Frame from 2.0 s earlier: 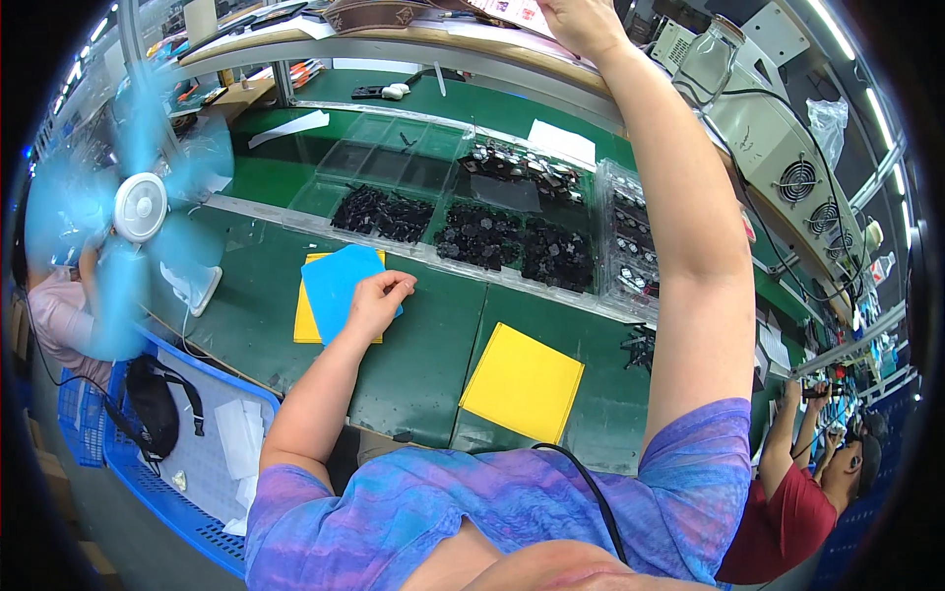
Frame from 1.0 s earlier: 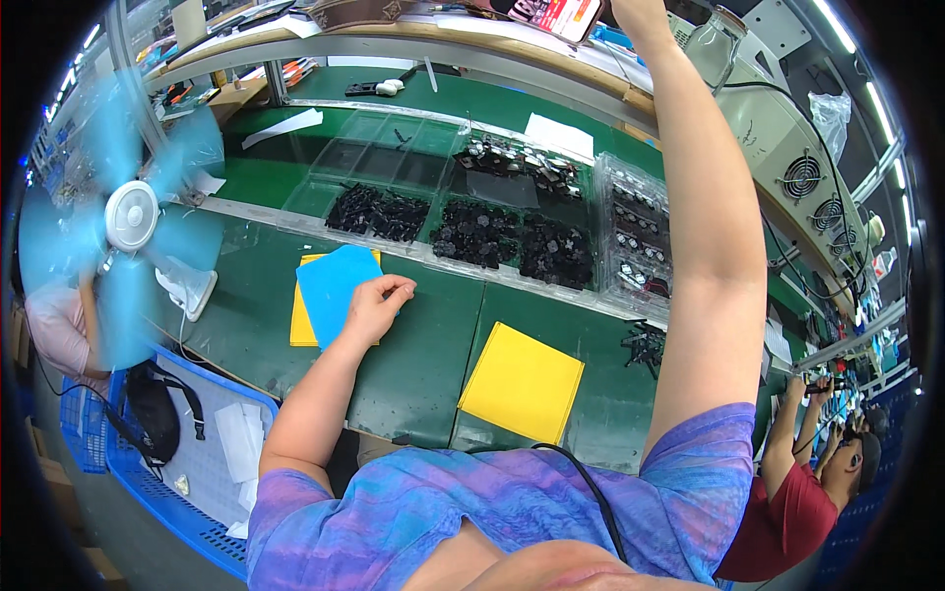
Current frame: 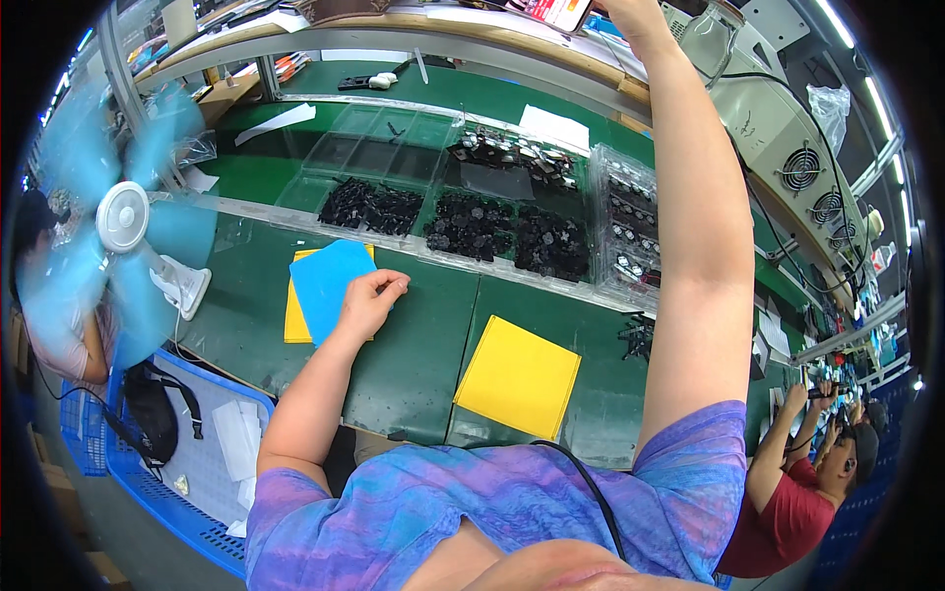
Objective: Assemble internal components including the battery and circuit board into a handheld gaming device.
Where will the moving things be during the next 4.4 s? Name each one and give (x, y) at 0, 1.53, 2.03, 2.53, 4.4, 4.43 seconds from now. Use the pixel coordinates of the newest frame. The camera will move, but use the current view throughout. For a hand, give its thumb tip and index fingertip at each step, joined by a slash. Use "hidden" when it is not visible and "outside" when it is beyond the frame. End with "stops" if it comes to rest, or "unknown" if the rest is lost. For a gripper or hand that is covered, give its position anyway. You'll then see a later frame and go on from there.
smartphone with lit screen: (546, 10) (535, 8) (546, 11) (544, 8) outside outside

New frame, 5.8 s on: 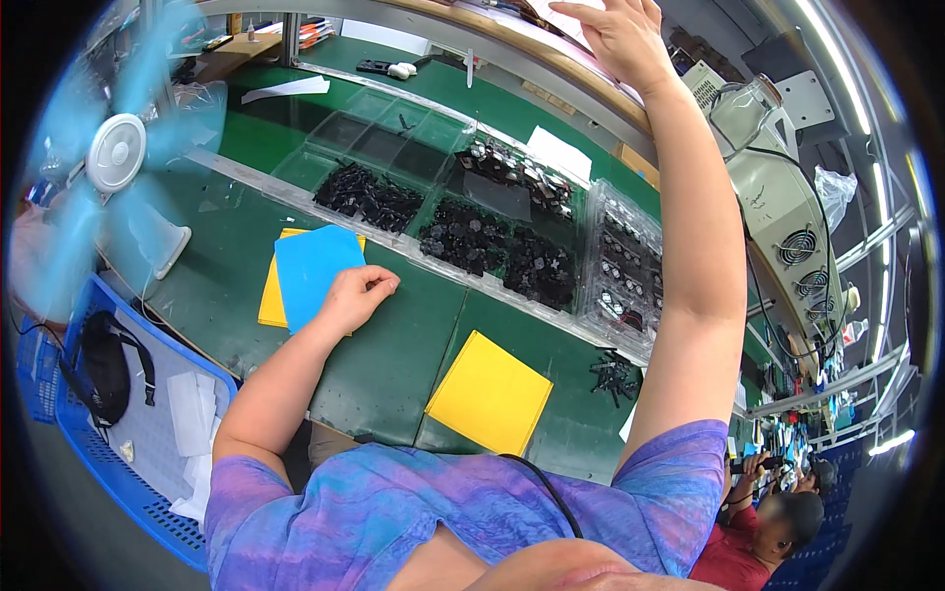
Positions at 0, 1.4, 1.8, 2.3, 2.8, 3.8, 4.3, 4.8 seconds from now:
smartphone with lit screen: (570, 19) (594, 32) stops
right hand: (587, 24)/(559, 9) (645, 16)/(629, 4) (644, 16)/(628, 5) (644, 15)/(628, 5) (645, 16)/(629, 6) (649, 10)/(637, 5) (644, 33)/(635, 26) (626, 40)/(629, 28)

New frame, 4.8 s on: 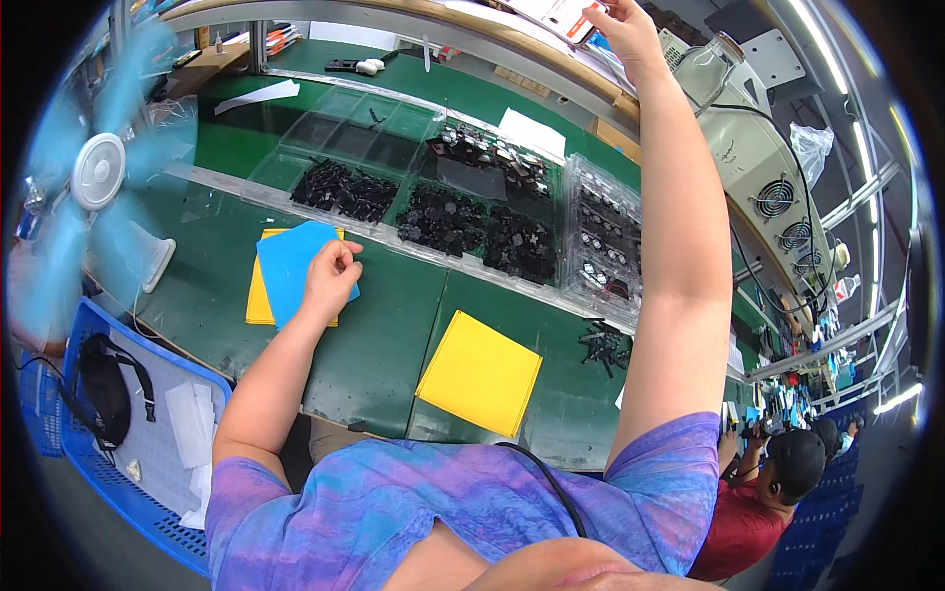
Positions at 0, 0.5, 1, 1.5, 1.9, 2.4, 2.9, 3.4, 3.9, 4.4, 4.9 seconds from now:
smartphone with lit screen: (554, 13) (560, 18) (559, 19) (558, 18) (558, 20) (563, 20) (564, 23) (560, 34) stops
left hand: (357, 265)/(345, 267) (358, 262)/(346, 265) (357, 260)/(344, 269) (354, 258)/(350, 276) (356, 253)/(355, 272) (344, 245)/(347, 277) (356, 246)/(363, 275) (343, 249)/(365, 251) (336, 252)/(366, 248) (341, 252)/(362, 253) (332, 244)/(353, 224)
right hand: (587, 14)/(589, 2) (605, 6)/outside stops

